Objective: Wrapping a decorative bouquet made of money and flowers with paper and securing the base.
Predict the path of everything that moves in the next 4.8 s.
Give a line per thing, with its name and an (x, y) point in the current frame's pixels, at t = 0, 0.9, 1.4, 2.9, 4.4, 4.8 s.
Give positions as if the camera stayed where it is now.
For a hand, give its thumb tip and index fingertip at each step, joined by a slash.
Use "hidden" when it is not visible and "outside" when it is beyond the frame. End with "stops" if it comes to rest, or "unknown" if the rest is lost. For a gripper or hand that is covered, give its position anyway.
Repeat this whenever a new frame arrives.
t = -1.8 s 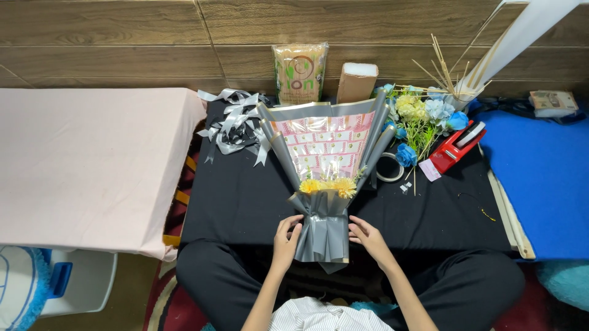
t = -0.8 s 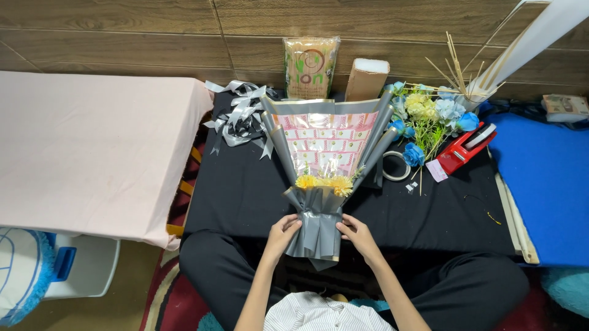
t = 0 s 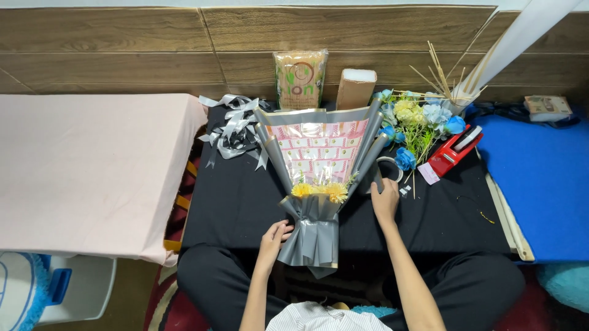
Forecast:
folded grey wrapping paper: (374, 179) (380, 218) (381, 221) (382, 239) (326, 229) (327, 229)
left hand: (283, 224)/(289, 221) (385, 226)/(373, 214) (387, 228)/(378, 220) (379, 230)/(379, 224) (322, 224)/(326, 220) (330, 225)/(333, 225)
right hand: (375, 182)/(379, 182) (380, 248)/(389, 250) (386, 219)/(386, 218) (385, 235)/(379, 222) (338, 229)/(344, 232) (339, 229)/(344, 231)

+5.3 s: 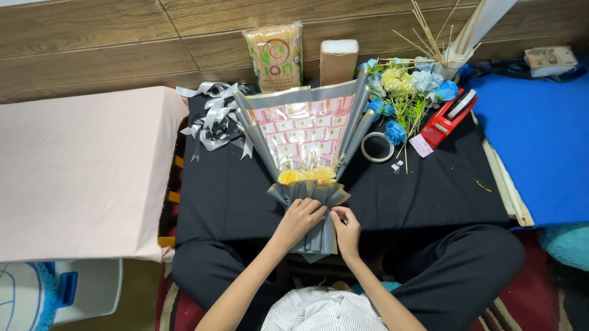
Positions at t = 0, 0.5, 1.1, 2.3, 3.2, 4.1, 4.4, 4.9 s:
right hand: (330, 211)/(331, 209) (332, 214)/(330, 207) (331, 215)/(329, 205) (332, 216)/(330, 203) (331, 217)/(329, 202) (336, 214)/(329, 197) (335, 212)/(325, 195) (344, 213)/(335, 195)

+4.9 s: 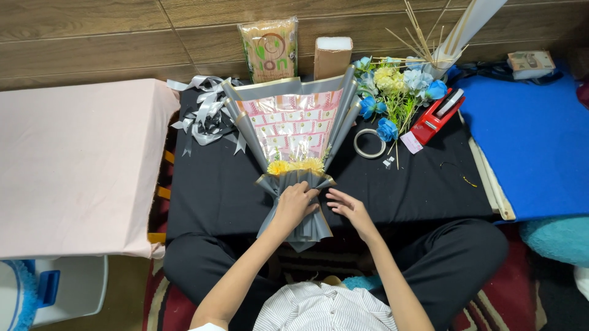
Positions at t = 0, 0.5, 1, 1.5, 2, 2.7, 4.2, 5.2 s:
right hand: (339, 207)/(329, 190) (440, 148)/(443, 139) (434, 108)/(429, 115) (426, 117)/(432, 123) (421, 134)/(423, 136) (325, 199)/(325, 203) (314, 198)/(321, 204) (327, 216)/(317, 199)

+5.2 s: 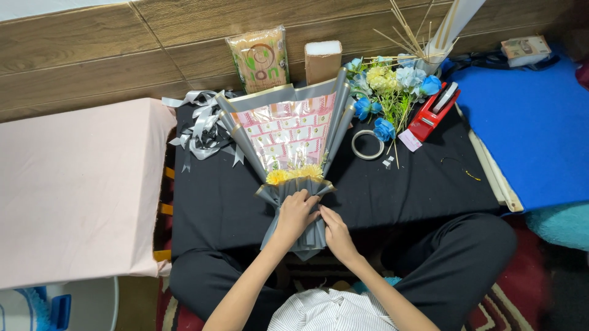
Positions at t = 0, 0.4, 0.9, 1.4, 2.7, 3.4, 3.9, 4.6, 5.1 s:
left hand: (317, 212)/(315, 202) (317, 212)/(316, 202) (316, 211)/(315, 202) (308, 216)/(308, 211) (307, 220)/(305, 210) (308, 222)/(304, 209) (307, 221)/(304, 209) (307, 222)/(304, 208) (306, 221)/(298, 196)
right hand: (331, 223)/(319, 207) (331, 227)/(320, 206) (334, 224)/(325, 196) (333, 222)/(319, 206) (328, 220)/(312, 199) (443, 134)/(445, 124) (432, 107)/(439, 112) (420, 141)/(422, 140) (321, 205)/(315, 200)

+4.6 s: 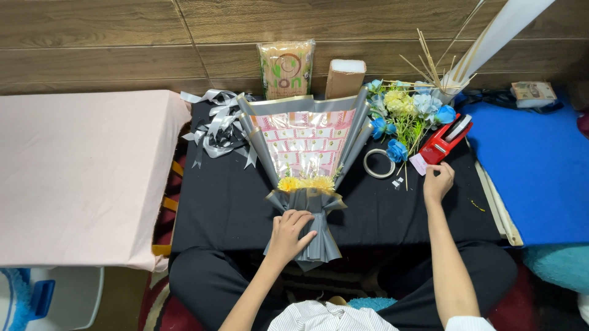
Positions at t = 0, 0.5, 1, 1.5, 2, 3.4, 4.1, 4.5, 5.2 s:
left hand: (315, 233)/(313, 219) (314, 232)/(309, 206) (313, 232)/(308, 206) (312, 235)/(308, 207) (311, 235)/(308, 208) (315, 232)/(306, 220) (316, 231)/(311, 220) (316, 231)/(310, 218) (315, 232)/(312, 214)
right hand: (429, 166)/(431, 166) (332, 218)/(326, 212) (316, 219)/(306, 192) (311, 218)/(304, 187) (311, 217)/(305, 184) (329, 212)/(327, 179) (334, 228)/(314, 216) (336, 234)/(315, 216) (336, 238)/(316, 217)

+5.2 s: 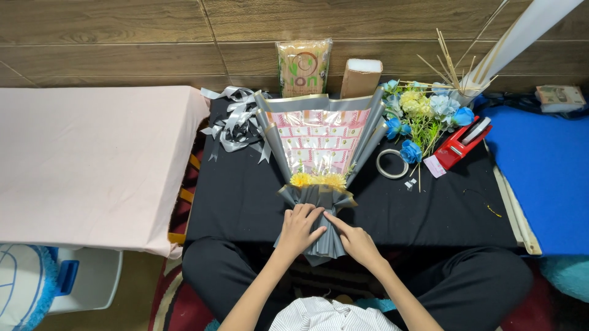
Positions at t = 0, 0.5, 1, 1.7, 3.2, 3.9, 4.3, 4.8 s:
money and flower bouquet: (318, 165) (318, 165) (320, 166) (335, 144) (333, 123) (333, 122) (331, 121) (325, 120)
folded grey wrapping paper: (327, 218) (328, 218) (327, 218) (342, 216) (333, 187) (332, 186) (332, 184) (324, 188)
left hand: (324, 229)/(322, 211) (325, 227)/(324, 210) (301, 225)/(290, 216) (330, 225)/(309, 200) (320, 193)/(299, 173) (319, 194)/(300, 177) stops
right hand: (345, 236)/(325, 214) (349, 234)/(334, 212) (338, 224)/(341, 218) (331, 212)/(348, 191) (320, 192)/(317, 184) (313, 194)/(314, 182) (317, 194)/(318, 184) (332, 180)/(326, 171)

